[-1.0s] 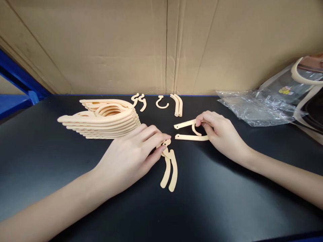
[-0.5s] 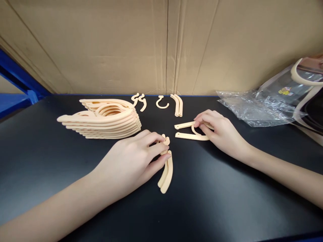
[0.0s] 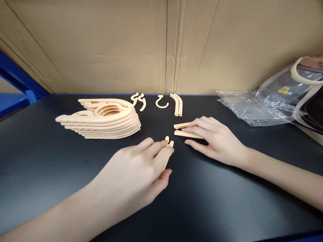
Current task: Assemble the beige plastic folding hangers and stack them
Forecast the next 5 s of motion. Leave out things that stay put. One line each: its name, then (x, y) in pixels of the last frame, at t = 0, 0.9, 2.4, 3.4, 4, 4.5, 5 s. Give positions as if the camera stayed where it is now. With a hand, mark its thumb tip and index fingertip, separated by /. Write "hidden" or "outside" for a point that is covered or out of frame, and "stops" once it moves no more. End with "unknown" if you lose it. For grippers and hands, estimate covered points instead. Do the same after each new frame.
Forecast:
beige hanger body with folding arms: (194, 130) (194, 134) (190, 132) (190, 134) (190, 136) (190, 137) (192, 142)
beige curved hinged hanger piece: (166, 153) (159, 163) (162, 154) (165, 159) (164, 155) (166, 158) (155, 147)
left hand: (165, 167)/(171, 151) (171, 155)/(166, 147) (163, 154)/(155, 165) (182, 160)/(163, 164) (178, 164)/(163, 165) (176, 159)/(163, 162) (166, 174)/(173, 178)
right hand: (187, 141)/(180, 132) (189, 147)/(184, 142) (191, 145)/(186, 149) (187, 153)/(186, 154) (185, 159)/(186, 158) (184, 159)/(185, 156) (192, 150)/(183, 145)

